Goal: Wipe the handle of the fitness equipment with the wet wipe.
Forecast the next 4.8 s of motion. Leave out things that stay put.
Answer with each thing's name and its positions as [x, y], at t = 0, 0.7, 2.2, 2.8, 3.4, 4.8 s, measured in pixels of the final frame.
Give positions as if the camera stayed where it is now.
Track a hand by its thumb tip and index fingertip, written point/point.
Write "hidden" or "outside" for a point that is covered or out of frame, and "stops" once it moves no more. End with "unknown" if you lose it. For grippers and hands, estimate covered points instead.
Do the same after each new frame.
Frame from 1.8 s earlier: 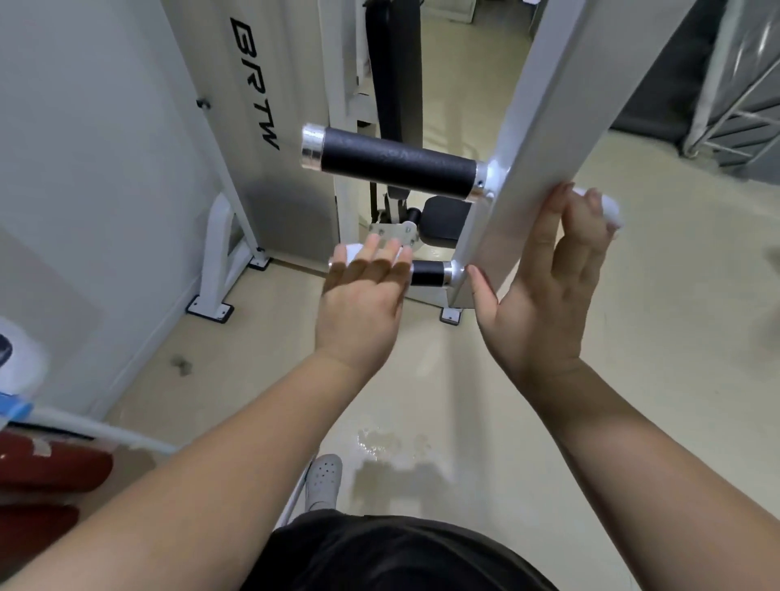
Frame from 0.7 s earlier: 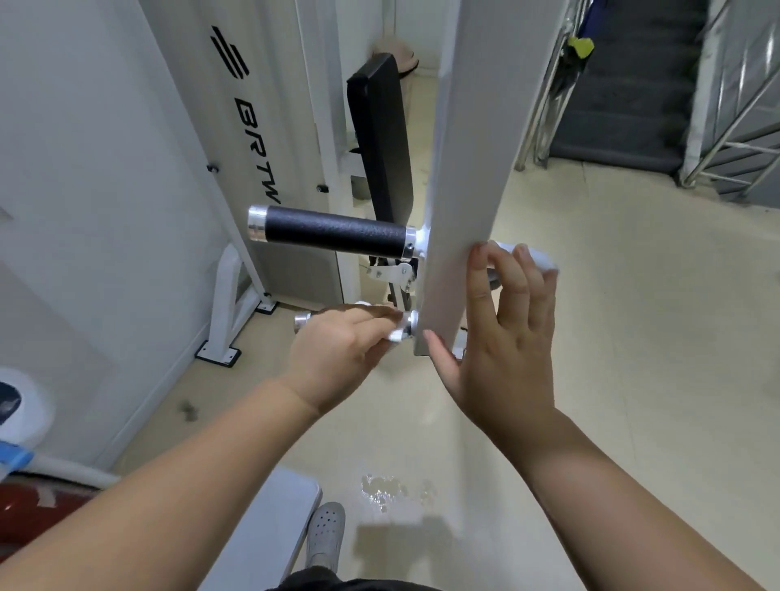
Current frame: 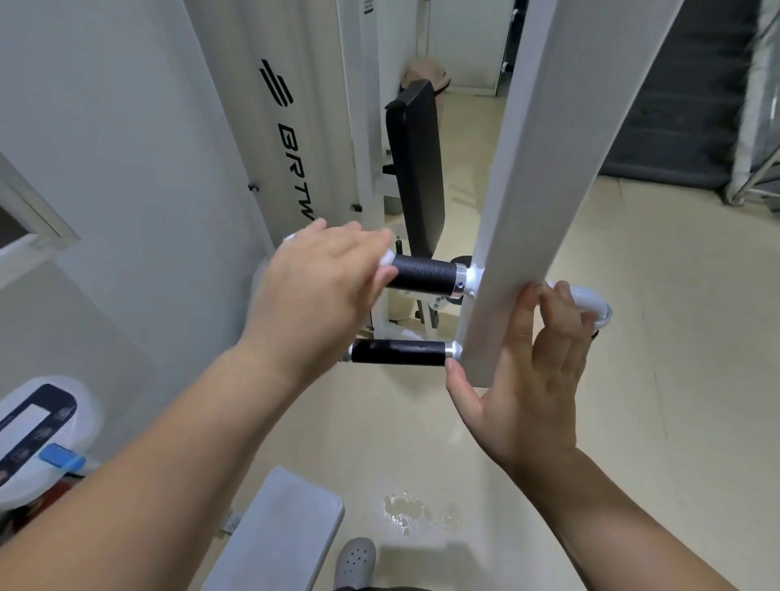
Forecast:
white wet wipe: [385, 258] [392, 262] [433, 277] [435, 278] [390, 270] [365, 231]
left hand: [376, 253]/[382, 231] [370, 252]/[375, 240] [425, 269]/[424, 236] [434, 277]/[429, 238] [370, 266]/[373, 230] [365, 236]/[352, 221]
right hand: [457, 352]/[528, 286] [469, 338]/[526, 276] [469, 349]/[528, 283] [470, 357]/[529, 286] [468, 357]/[527, 287] [459, 326]/[516, 261]

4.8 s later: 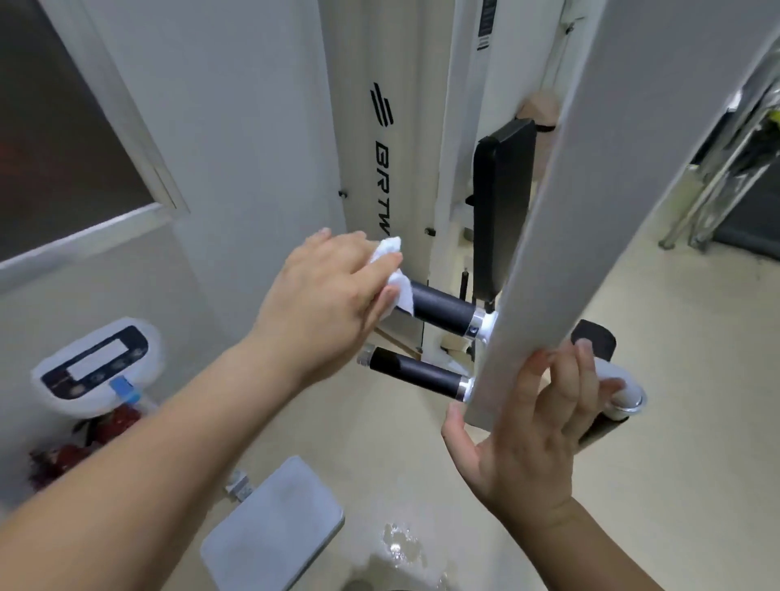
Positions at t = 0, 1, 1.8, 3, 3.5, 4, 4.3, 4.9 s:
white wet wipe: [392, 271] [381, 314] [362, 308] [371, 289] [385, 290] [417, 292] [426, 326] [649, 559]
left hand: [387, 276]/[384, 257] [424, 332]/[388, 289] [383, 317]/[366, 282] [411, 337]/[414, 308] [407, 342]/[416, 316] [444, 348]/[451, 324] [445, 371]/[447, 349] [613, 538]/[638, 519]
right hand: [467, 391]/[542, 341] [464, 448]/[540, 366] [475, 466]/[538, 388] [476, 447]/[541, 372] [476, 440]/[545, 369] [481, 428]/[545, 354] [502, 456]/[528, 365] [701, 544]/[645, 507]

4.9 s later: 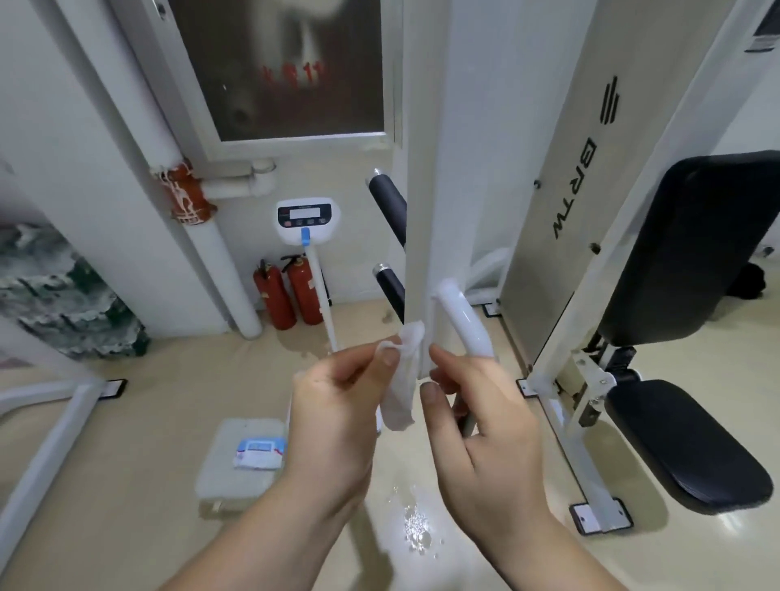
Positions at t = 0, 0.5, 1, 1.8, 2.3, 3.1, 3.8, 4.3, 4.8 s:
white wet wipe: [401, 372] [423, 384] [582, 302] [479, 229] [456, 206] [454, 204] [423, 170] [414, 278] [427, 279]
left hand: [391, 346]/[410, 345] [437, 418]/[450, 405] [482, 288]/[474, 267] [470, 237]/[433, 202] [459, 241]/[418, 212] [470, 238]/[499, 144] [461, 242]/[484, 161] [449, 254]/[412, 190] [446, 257]/[428, 185]
right hand: [432, 382]/[425, 352] [456, 381]/[424, 390] [612, 278]/[597, 299] [502, 217]/[445, 203] [478, 217]/[422, 204] [503, 229]/[415, 219] [469, 169]/[387, 173] [431, 285]/[397, 280] [451, 290]/[400, 285]

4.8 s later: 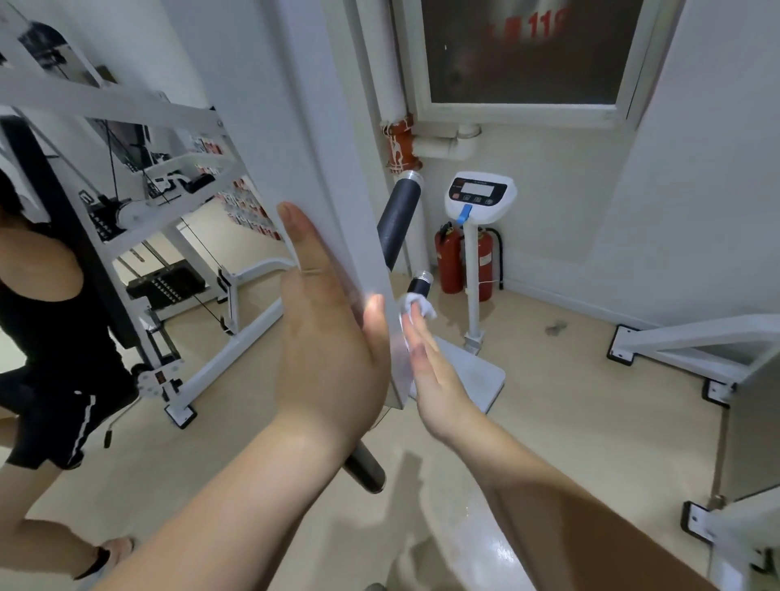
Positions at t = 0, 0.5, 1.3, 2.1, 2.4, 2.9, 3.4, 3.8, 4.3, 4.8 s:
white wet wipe: [417, 310] [418, 346] outside hidden hidden hidden hidden hidden hidden hidden
left hand: [377, 296]/[284, 215] [380, 300]/[284, 209] outside unknown
right hand: [408, 334]/[404, 303] [407, 383]/[419, 337] outside unknown

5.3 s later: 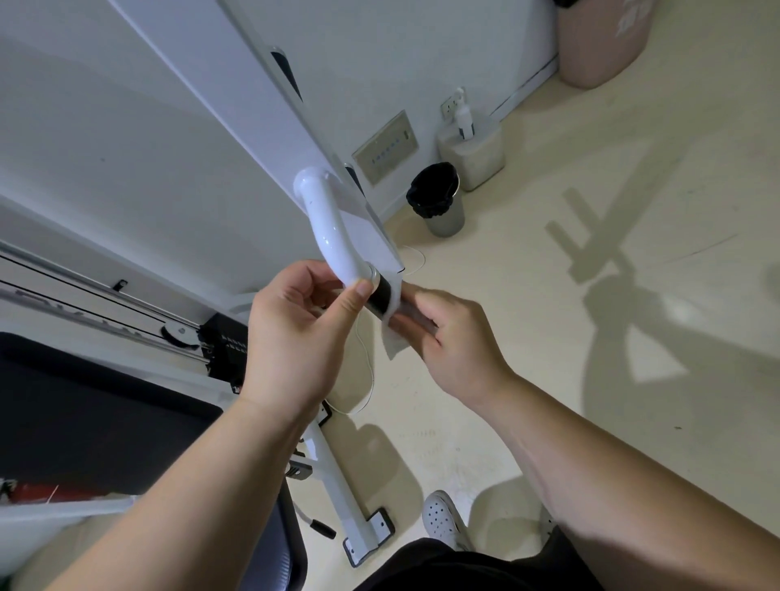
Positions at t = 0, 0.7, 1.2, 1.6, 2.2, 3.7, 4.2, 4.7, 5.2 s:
white wet wipe: [394, 319] [412, 343] [402, 343] [402, 335] [431, 346] [383, 346] [366, 308] [393, 328] [390, 324]
left hand: [367, 277]/[360, 278] [358, 281]/[352, 286] [353, 284]/[345, 287] [360, 277]/[349, 282] [368, 331]/[348, 315] [376, 349]/[391, 352] [377, 330]/[403, 330] [405, 327]/[380, 297] [408, 321]/[378, 297]
right hand: [395, 315]/[387, 293] [416, 340]/[413, 333] [402, 341]/[390, 315] [404, 330]/[392, 306] [438, 334]/[435, 369] [411, 294]/[413, 281] [364, 266]/[354, 287] [358, 266]/[363, 285] [355, 268]/[363, 287]

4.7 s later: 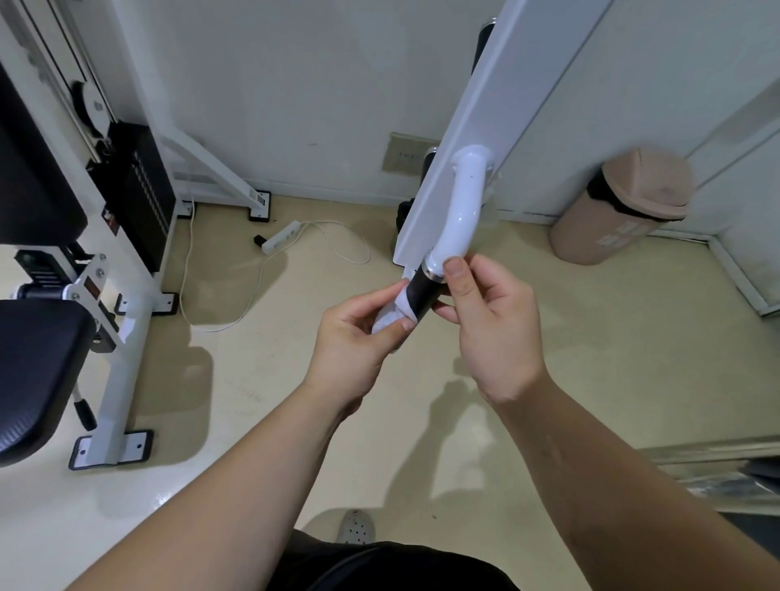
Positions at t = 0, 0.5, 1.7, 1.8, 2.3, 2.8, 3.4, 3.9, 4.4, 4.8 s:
white wet wipe: [394, 313] [395, 309] [398, 325] [400, 316] [403, 329] [399, 325] [386, 293] [397, 296] [405, 305] [409, 297]
left hand: [406, 321]/[404, 282] [413, 319]/[403, 281] [422, 332]/[419, 298] [430, 320]/[427, 288] [427, 333]/[423, 295] [418, 334]/[411, 290] [414, 316]/[410, 276] [424, 308]/[397, 260] [433, 314]/[416, 276] [441, 303]/[423, 261]
right hand: [453, 256]/[430, 269] [455, 257]/[432, 271] [446, 267]/[437, 262] [445, 268]/[440, 251] [451, 269]/[448, 254] [451, 268]/[445, 259] [448, 267]/[437, 254] [446, 267]/[435, 261] [449, 269]/[436, 261] [453, 271]/[439, 266]

